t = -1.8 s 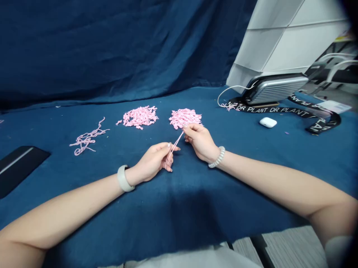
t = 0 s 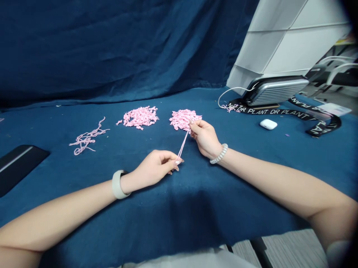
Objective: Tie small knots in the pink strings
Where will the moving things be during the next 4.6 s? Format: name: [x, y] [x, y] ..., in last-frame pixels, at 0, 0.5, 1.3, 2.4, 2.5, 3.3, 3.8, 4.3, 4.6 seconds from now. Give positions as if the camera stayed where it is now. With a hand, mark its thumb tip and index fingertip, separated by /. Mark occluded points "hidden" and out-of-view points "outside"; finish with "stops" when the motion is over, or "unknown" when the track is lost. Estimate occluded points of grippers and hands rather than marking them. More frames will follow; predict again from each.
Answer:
pink string: [183, 144] [184, 164] [174, 160] [175, 148] [175, 148] [177, 146] [178, 144] stops
left hand: [181, 162]/[183, 164] [184, 185]/[187, 183] [186, 187]/[195, 184] [171, 145]/[170, 141] [171, 145]/[171, 142] [172, 148]/[175, 144] stops
right hand: [188, 123]/[194, 130] [176, 140]/[181, 145] [171, 151]/[176, 153] [176, 140]/[181, 144] [176, 140]/[181, 144] [177, 136]/[182, 141] [179, 135]/[183, 140] stops

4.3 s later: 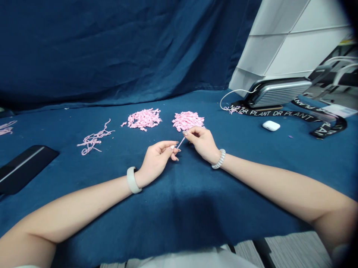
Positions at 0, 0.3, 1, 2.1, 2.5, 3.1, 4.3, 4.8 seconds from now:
pink string: [181, 142] [181, 143] [181, 151] [180, 149] [179, 148] [178, 147] [177, 145] [176, 148]
left hand: [175, 147]/[177, 144] [176, 148]/[179, 145] [177, 148]/[180, 146] [183, 153]/[179, 159] [182, 153]/[179, 159] [181, 151]/[178, 159] stops
right hand: [184, 133]/[187, 138] [182, 134]/[186, 139] [182, 138]/[187, 143] [179, 141]/[184, 144] [179, 144]/[177, 145] [178, 150]/[179, 151] [182, 141]/[177, 139] [178, 149]/[174, 148]

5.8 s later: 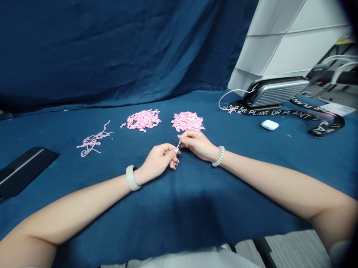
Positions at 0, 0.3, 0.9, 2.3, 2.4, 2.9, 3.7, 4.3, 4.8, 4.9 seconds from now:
left hand: [179, 150]/[178, 155] [179, 150]/[178, 155] [168, 143]/[167, 136] [178, 148]/[175, 150] [179, 150]/[174, 152] [172, 142]/[170, 146] [178, 147]/[175, 149] [180, 149]/[176, 153] stops
right hand: [178, 138]/[182, 142] [178, 137]/[181, 143] [181, 134]/[183, 138] [177, 141]/[179, 145] [178, 142]/[179, 146] [177, 141]/[179, 146] [177, 143]/[178, 146] [176, 147]/[176, 148] [175, 147]/[177, 150] [176, 144]/[176, 147]

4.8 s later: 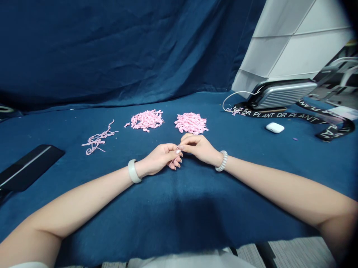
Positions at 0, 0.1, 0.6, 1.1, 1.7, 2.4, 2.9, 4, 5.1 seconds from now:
left hand: [183, 151]/[180, 156] [183, 151]/[180, 156] [183, 150]/[180, 155] [184, 151]/[180, 154] [184, 151]/[180, 155] [185, 152]/[181, 156] [181, 150]/[182, 154] [166, 136]/[168, 150] [174, 147]/[176, 151]

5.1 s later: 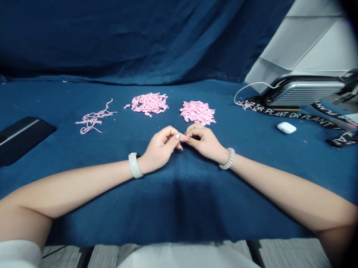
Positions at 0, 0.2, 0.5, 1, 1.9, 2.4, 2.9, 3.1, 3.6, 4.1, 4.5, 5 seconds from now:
pink string: [181, 138] [182, 137] [184, 138] [183, 136] [186, 148] [185, 140] stops
left hand: [182, 135]/[182, 140] [181, 133]/[180, 139] [187, 139]/[183, 143] [183, 136]/[182, 133] [188, 147]/[188, 147] [187, 141]/[187, 136] [186, 143]/[187, 136] [188, 144]/[189, 142] [188, 144]/[183, 149] [187, 140]/[182, 147] [183, 139]/[181, 151] [184, 142]/[181, 150]
right hand: [183, 138]/[185, 142] [183, 138]/[184, 141] [185, 136]/[186, 142] [185, 135]/[186, 140] [185, 140]/[185, 145] [186, 135]/[186, 140] [188, 133]/[189, 137] [187, 133]/[187, 138] [186, 134]/[188, 139] [185, 135]/[188, 141] [183, 137]/[185, 143] [183, 137]/[185, 142]

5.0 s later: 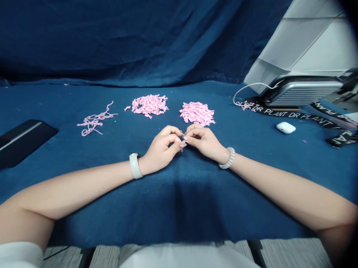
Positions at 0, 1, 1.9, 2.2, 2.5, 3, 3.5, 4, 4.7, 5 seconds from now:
left hand: [184, 143]/[181, 151] [186, 144]/[188, 140] [179, 135]/[179, 129] [179, 132]/[180, 127] [186, 139]/[186, 145] [184, 139]/[182, 147] stops
right hand: [183, 138]/[185, 143] [184, 138]/[186, 143] [187, 132]/[190, 137] [186, 134]/[187, 139] [186, 135]/[187, 139] [191, 126]/[185, 136] [187, 129]/[186, 139] [186, 132]/[188, 140] [186, 132]/[191, 139] [187, 131]/[192, 139]

